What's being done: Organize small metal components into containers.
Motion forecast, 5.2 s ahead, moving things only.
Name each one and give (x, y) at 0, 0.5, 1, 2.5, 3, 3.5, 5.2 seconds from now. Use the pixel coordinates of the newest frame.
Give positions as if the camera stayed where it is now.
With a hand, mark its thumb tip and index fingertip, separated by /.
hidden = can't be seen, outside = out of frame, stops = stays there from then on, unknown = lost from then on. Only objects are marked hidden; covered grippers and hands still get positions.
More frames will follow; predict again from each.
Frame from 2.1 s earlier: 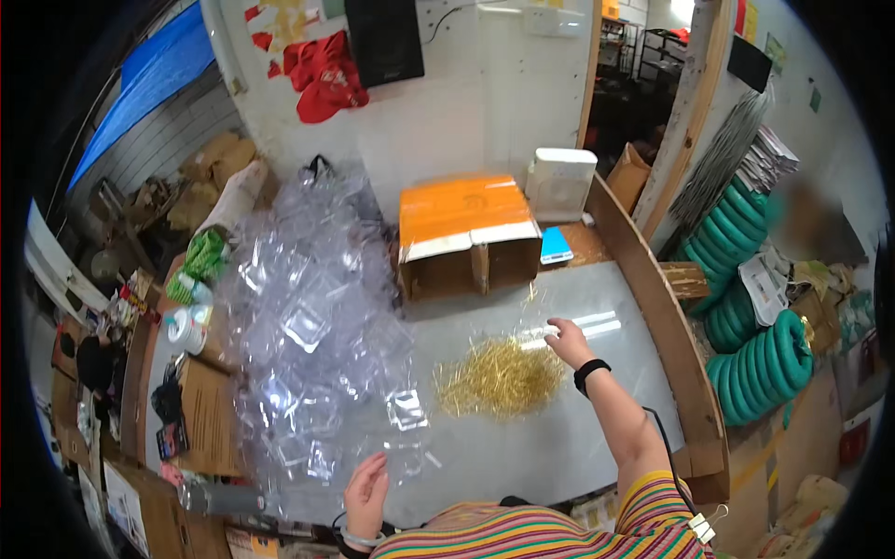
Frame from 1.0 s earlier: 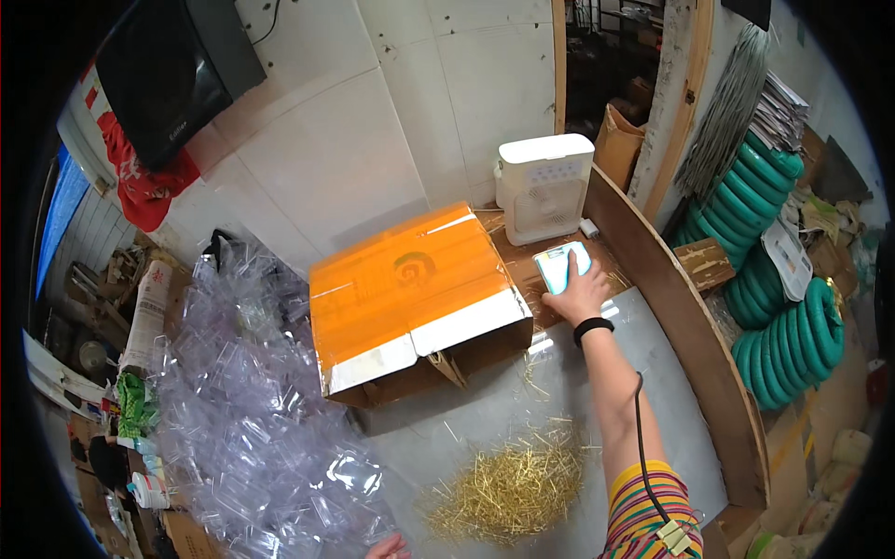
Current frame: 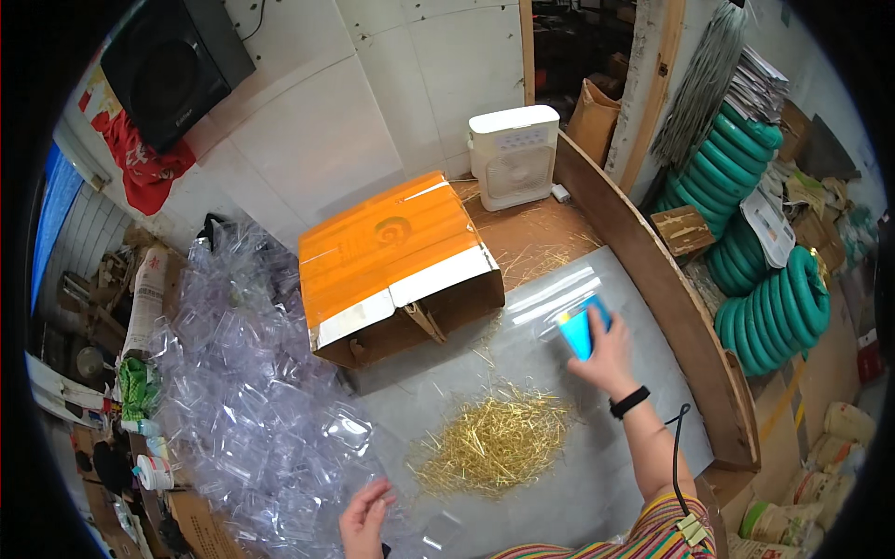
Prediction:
blue digital scale: (585, 327) (540, 362) (507, 366) (617, 324) stops
orange cardboard box: (399, 268) (399, 268) (397, 267) (452, 248) (454, 251) (432, 263) (428, 253)
left hand: (377, 499)/(381, 484) (367, 342)/(379, 333) (358, 297)/(365, 288) (435, 284)/(438, 272) (422, 282)/(427, 268) (403, 311)/(409, 295) (377, 310)/(392, 297)
right hand: (574, 361)/(592, 310) (543, 399)/(546, 344) (509, 399)/(510, 346) (576, 345)/(591, 309) (509, 320)/(494, 292) (466, 302)/(458, 282) (476, 303)/(460, 287)

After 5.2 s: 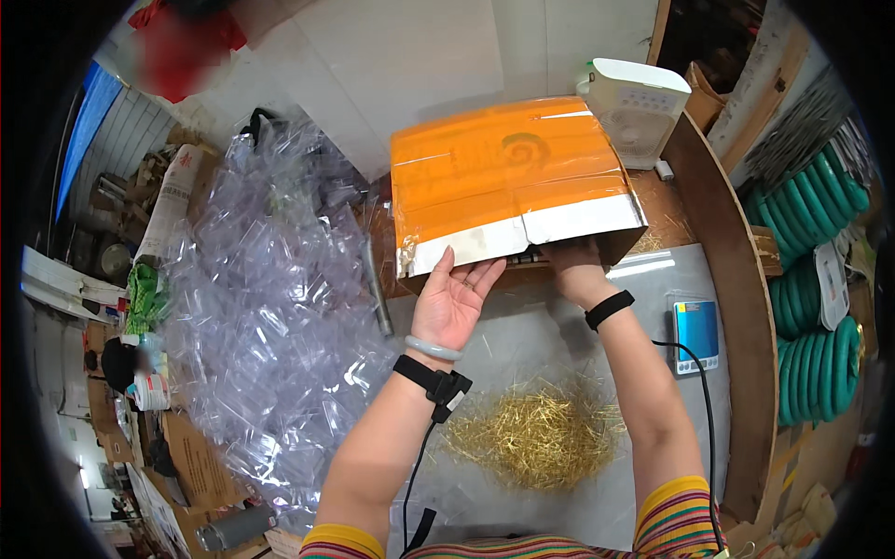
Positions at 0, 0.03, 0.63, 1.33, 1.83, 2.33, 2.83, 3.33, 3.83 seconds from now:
orange cardboard box: (513, 193) (513, 193) (514, 193) (520, 214) (507, 206) (508, 209) (519, 206) stops
left hand: (445, 249)/(464, 236) (444, 250)/(465, 238) (432, 246)/(451, 232) (441, 282)/(455, 261) (432, 254)/(448, 235) (437, 278)/(452, 259) (441, 279)/(458, 262) (440, 265)/(457, 247) (439, 275)/(455, 256)
right hand: (552, 263)/(537, 240) (553, 263)/(536, 241) (553, 278)/(557, 253) (513, 283)/(526, 260) (541, 356)/(531, 332) (530, 351)/(530, 338) (538, 245)/(549, 225) (529, 263)/(542, 249) (534, 285)/(550, 275)

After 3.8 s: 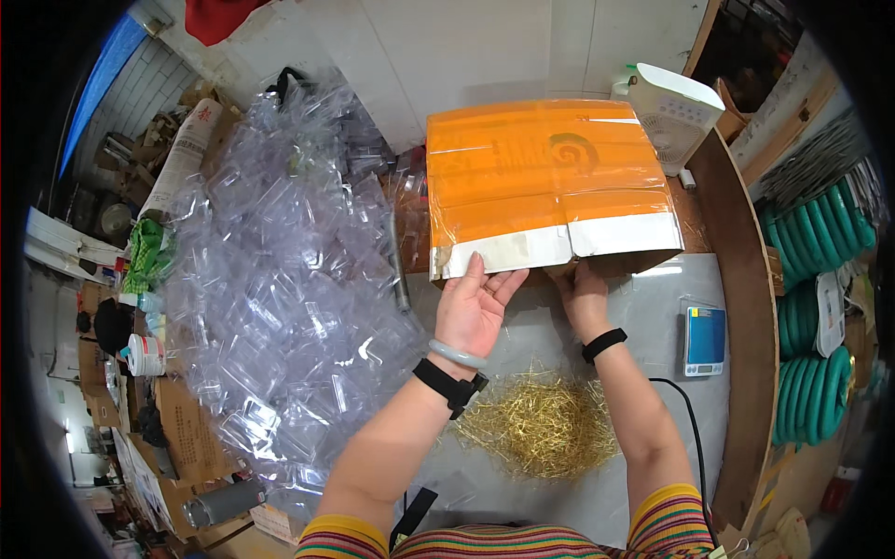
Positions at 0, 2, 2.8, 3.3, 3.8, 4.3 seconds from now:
blue digital scale: (705, 340) (701, 323) (699, 301) stops
bunch of gold metal hooks: (541, 426) (541, 426) (530, 420) (514, 435) (524, 441) (536, 438)
left hand: (472, 254)/(488, 238) (403, 423)/(428, 403) (420, 500)/(436, 486) (474, 463)/(465, 438) (482, 477)/(446, 425) (493, 454)/(478, 417)
right hand: (553, 276)/(569, 267) (679, 349)/(721, 319) (577, 435)/(590, 370) (528, 448)/(544, 412) (549, 466)/(542, 440) (656, 329)/(686, 288)

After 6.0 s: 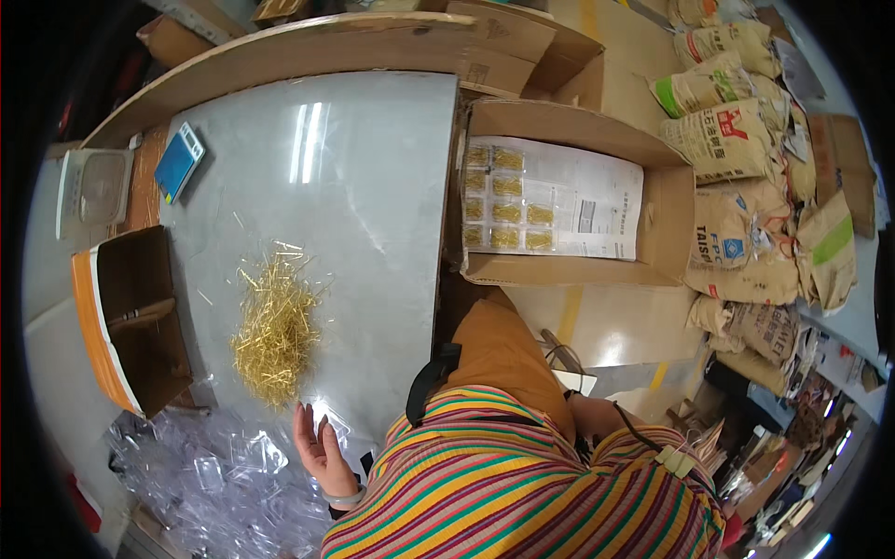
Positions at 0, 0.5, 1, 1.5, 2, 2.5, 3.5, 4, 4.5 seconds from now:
bunch of gold metal hooks: (274, 327) (274, 327) (274, 327) (246, 386) (200, 402) (164, 418) (167, 403) (179, 387) (207, 419)
left hand: (326, 427)/(298, 406) (323, 423)/(302, 405) (329, 395)/(297, 391) (286, 404)/(260, 406) (218, 439)/(202, 434) (198, 461)/(186, 455) (201, 457)/(188, 450) (201, 499)/(175, 474) (236, 485)/(222, 467)
right hand: (532, 378)/(522, 383) (575, 362)/(576, 362) (347, 292)/(288, 275) (231, 371)/(191, 388) (178, 365)/(148, 397) (149, 380)/(120, 414) (156, 364)/(134, 383) (148, 377)/(140, 370) (188, 384)/(181, 381)

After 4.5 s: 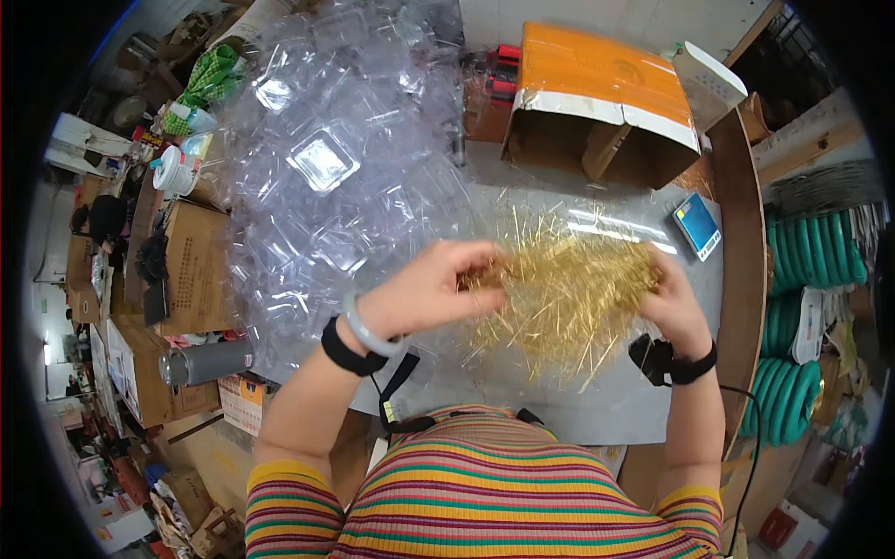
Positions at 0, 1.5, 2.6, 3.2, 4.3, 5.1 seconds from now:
bunch of gold metal hooks: (576, 291) (656, 218) (632, 245) (632, 261) (614, 333) (614, 333)
left hand: (500, 302)/(508, 273) (359, 292)/(366, 265) unknown
right hand: (624, 297)/(609, 264) (680, 236)/(666, 227) (645, 256)/(656, 247) (643, 274)/(648, 255) (639, 304)/(634, 299) (654, 340)/(645, 336)

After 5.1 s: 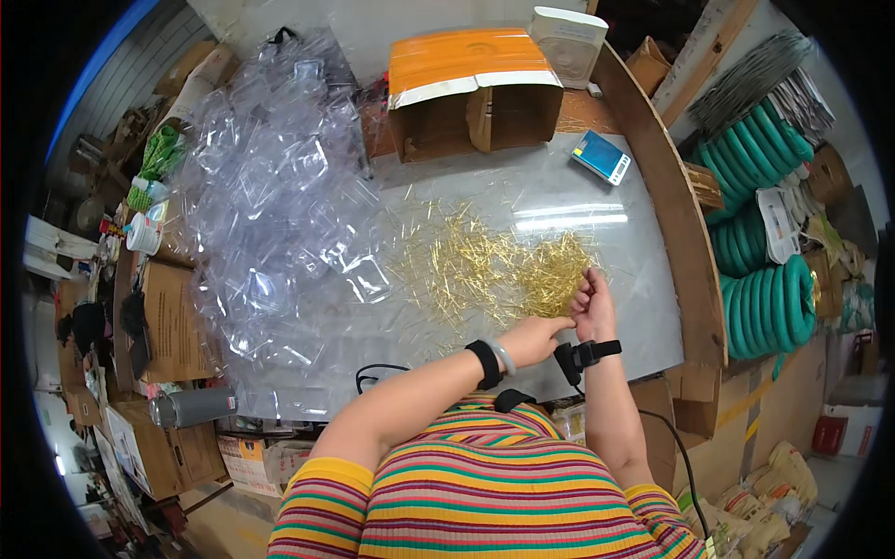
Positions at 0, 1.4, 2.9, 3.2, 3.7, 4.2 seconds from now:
bunch of gold metal hooks: (554, 274) (557, 262) (547, 224) stops
wooden chair with white seat: hidden hidden hidden hidden (431, 504) (417, 493)
left hand: (556, 345)/(570, 327) (499, 329)/(498, 317) (408, 420)/(420, 396) (402, 422)/(417, 394) (385, 412)/(401, 381) (372, 412)/(386, 377)
right hand: (594, 270)/(584, 270) (556, 297)/(557, 269) (500, 451)/(498, 433) (479, 470)/(484, 460) (418, 504)/(429, 498) (414, 486)/(432, 484)

